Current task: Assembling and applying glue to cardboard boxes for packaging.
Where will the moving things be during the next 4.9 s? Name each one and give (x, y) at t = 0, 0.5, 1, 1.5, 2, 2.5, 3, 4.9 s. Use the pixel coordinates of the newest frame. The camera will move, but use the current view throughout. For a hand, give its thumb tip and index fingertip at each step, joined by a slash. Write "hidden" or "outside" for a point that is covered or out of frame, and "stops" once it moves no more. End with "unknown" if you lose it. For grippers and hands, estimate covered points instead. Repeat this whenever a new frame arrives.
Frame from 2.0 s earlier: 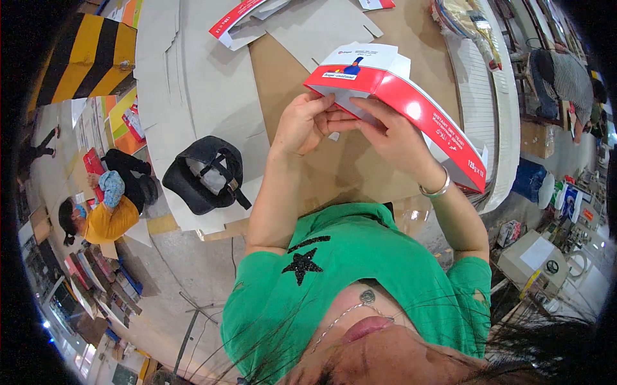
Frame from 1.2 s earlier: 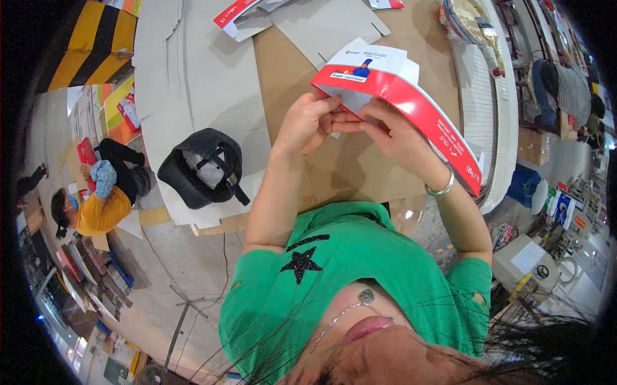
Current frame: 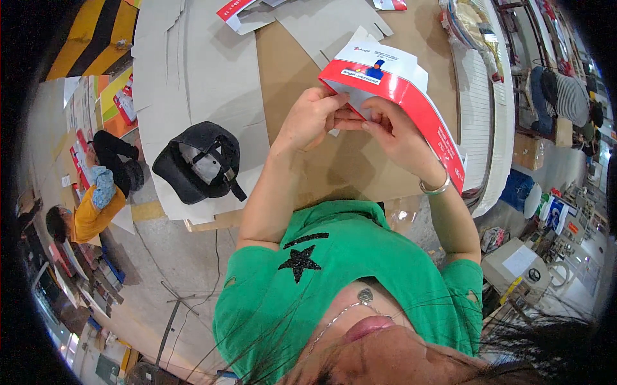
red and white cardboard display box: (395, 90) (391, 88) (366, 81) (367, 89) (362, 77) (365, 82) (365, 82) (359, 85)
yellow glue brush with red tip: (491, 46) (491, 46) (491, 46) (491, 46) (491, 45) (500, 43) (506, 56) (516, 56)
left hand: (348, 94)/(360, 91) (346, 92)/(358, 88) (332, 119)/(325, 104) (334, 127)/(325, 93) (329, 118)/(315, 96) (330, 129)/(319, 103) (332, 135)/(324, 107) (322, 122)/(299, 105)
right hand: (366, 127)/(364, 114) (368, 123)/(367, 112) (373, 90)/(353, 96) (441, 88)/(427, 89) (507, 62)/(504, 64) (517, 50)/(512, 48) (530, 77)/(517, 71) (531, 60)/(526, 59)

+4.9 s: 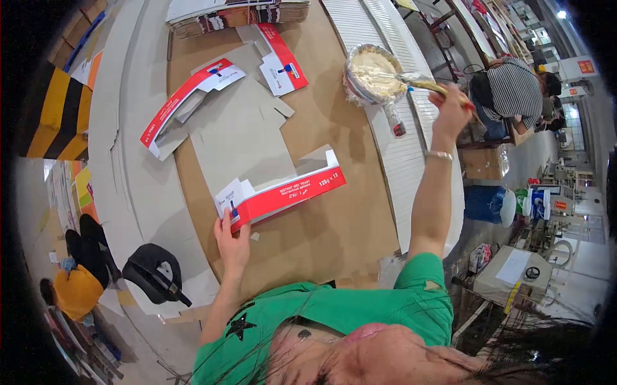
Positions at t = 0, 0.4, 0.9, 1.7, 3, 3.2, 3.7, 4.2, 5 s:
red and white cardboard display box: (270, 183) (271, 159) (284, 154) (281, 130) (291, 139) (290, 138) (294, 138) (291, 144) (286, 171)
yellow glue brush with red tip: (432, 88) (438, 203) (309, 267) (271, 279) (275, 215) (273, 214) (278, 219) (318, 258) (318, 280)
left hand: (246, 224)/(225, 210) (237, 205)/(232, 195) (244, 191)/(241, 177) (236, 171)/(240, 164) (253, 188)/(242, 162) (254, 188)/(244, 162) (258, 188)/(246, 161) (249, 189)/(246, 163) (246, 199)/(241, 186)
right hand: (451, 84)/(445, 85) (482, 198)/(463, 196) (357, 243)/(350, 241) (311, 250)/(310, 247) (291, 199)/(293, 198) (291, 198)/(293, 196) (300, 201)/(300, 200) (366, 237)/(360, 239) (367, 252)/(360, 254)

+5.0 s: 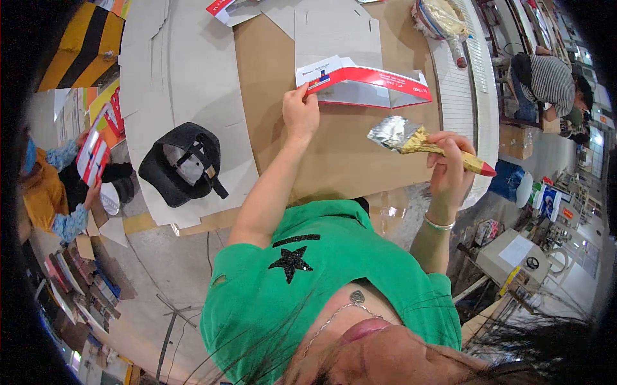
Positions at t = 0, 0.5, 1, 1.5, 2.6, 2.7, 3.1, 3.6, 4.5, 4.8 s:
red and white cardboard display box: (355, 73) (362, 75) (369, 60) (369, 59) (365, 60) (367, 61) (368, 65) (366, 81) (377, 63) (394, 49)
yellow glue brush with red tip: (424, 144) (418, 145) (399, 97) (380, 88) (374, 88) (384, 87) (437, 98) (446, 135) (432, 121) (450, 90)
left hand: (309, 93)/(303, 81) (319, 92)/(316, 84) (324, 88)/(323, 76) (331, 92)/(330, 82) (334, 92)/(331, 77) (334, 92)/(331, 77) (331, 97)/(328, 82) (326, 112)/(322, 97) (346, 75)/(338, 57) (370, 61)/(359, 38)
right hand: (451, 141)/(444, 143) (437, 140)/(432, 142) (404, 98)/(402, 97) (381, 84)/(382, 83) (375, 83)/(377, 83) (378, 83)/(380, 82) (450, 94)/(446, 95) (474, 128)/(467, 129) (424, 115)/(422, 101) (425, 85)/(424, 75)

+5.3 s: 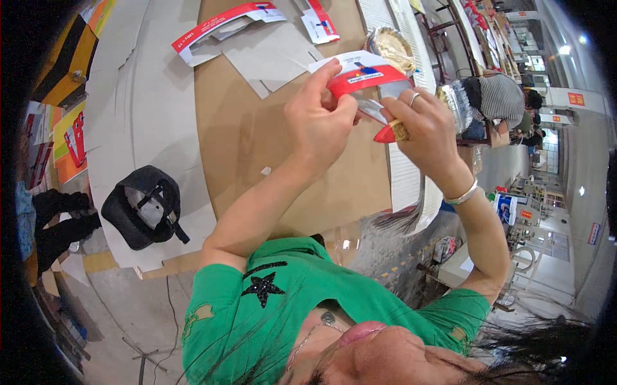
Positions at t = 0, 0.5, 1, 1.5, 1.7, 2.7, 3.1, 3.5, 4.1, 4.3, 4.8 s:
red and white cardboard display box: (366, 81) (374, 81) (376, 85) (376, 85) (376, 85) (382, 85) (399, 84) (378, 60) stops
yellow glue brush with red tip: (424, 121) (417, 125) (421, 131) (421, 133) (422, 133) (419, 138) (417, 142) (446, 152) (423, 208) (430, 218) (476, 166)
left hand: (346, 96)/(339, 66) (353, 102)/(346, 67) (357, 108)/(351, 75) (355, 111)/(349, 76) (352, 111)/(350, 74) (358, 114)/(355, 79) (364, 116)/(361, 81) (335, 91)/(323, 54) (330, 98)/(319, 54) (330, 96)/(320, 51) (321, 94)/(311, 51)
right hand: (396, 120)/(394, 111) (392, 129)/(386, 116) (395, 134)/(388, 123) (395, 135)/(390, 122) (395, 134)/(389, 122) (387, 133)/(392, 128) (395, 133)/(399, 123) (438, 141)/(445, 138) (418, 205)/(423, 201) (419, 218)/(424, 216) (540, 175)/(518, 158)

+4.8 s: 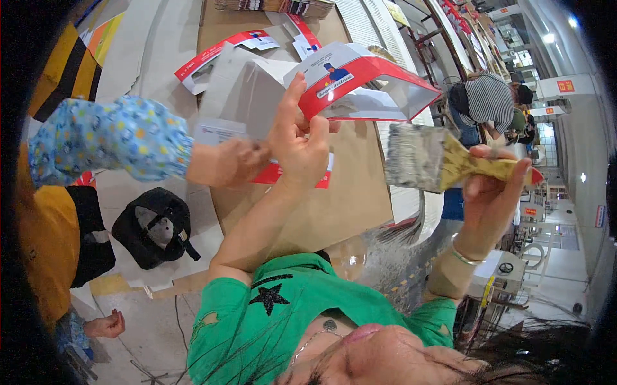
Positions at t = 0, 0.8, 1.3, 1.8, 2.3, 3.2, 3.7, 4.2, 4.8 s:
red and white cardboard display box: (362, 84) (353, 80) (351, 80) (349, 78) (349, 78) (341, 83) (321, 65) (258, 10) (294, 58)
yellow glue brush with red tip: (461, 164) (404, 120) (402, 119) (397, 120) (391, 120) (480, 167) (516, 198) (498, 186) (485, 170)
left hand: (314, 116)/(302, 78) (317, 115)/(289, 73) (318, 118)/(292, 77) (311, 117)/(291, 73) (317, 118)/(297, 78) (300, 118)/(282, 80) (269, 96)/(248, 68) (199, 33)/(179, 19) (218, 73)/(207, 63)
right hand: (523, 160)/(499, 149) (412, 120)/(422, 124) (401, 123)/(416, 122) (401, 125)/(415, 124) (404, 123)/(410, 126) (546, 208)/(519, 183) (547, 232)/(535, 217) (530, 212)/(517, 195) (519, 186)/(508, 173)

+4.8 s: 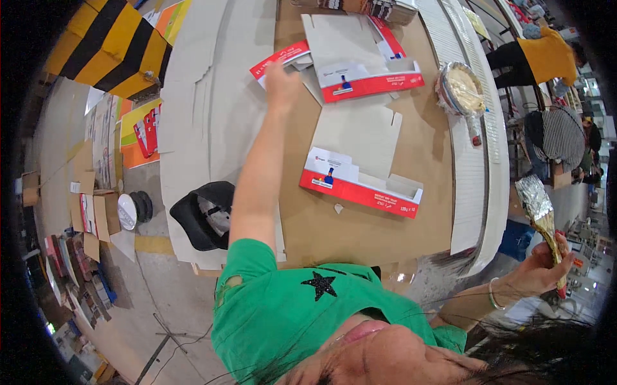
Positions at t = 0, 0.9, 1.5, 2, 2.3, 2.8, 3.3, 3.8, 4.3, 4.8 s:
yellow glue brush with red tip: (546, 229) (540, 243) (533, 243) (532, 258) (522, 271) (472, 268) (462, 269) (463, 270) (505, 307) (496, 310)
red and white cardboard display box: (297, 65) (211, 44) (341, 117) (372, 136) (376, 120) (372, 94) (366, 134) stops
left hand: (295, 72)/(282, 60) (164, 73)/(143, 75) (338, 163)/(324, 160) (333, 143)/(346, 111) (345, 143)/(355, 108) (351, 108)/(342, 64) (457, 238)/(456, 234) (460, 243)/(457, 246) (435, 297)/(439, 292) (433, 281)/(430, 280)
right hand: (570, 256)/(565, 238) (560, 268)/(560, 251) (556, 269)/(556, 251) (551, 278)/(550, 270) (542, 281)/(542, 277) (483, 262)/(480, 258) (465, 265)/(468, 240) (467, 266)/(473, 242) (516, 302)/(523, 288) (506, 307)/(513, 296)

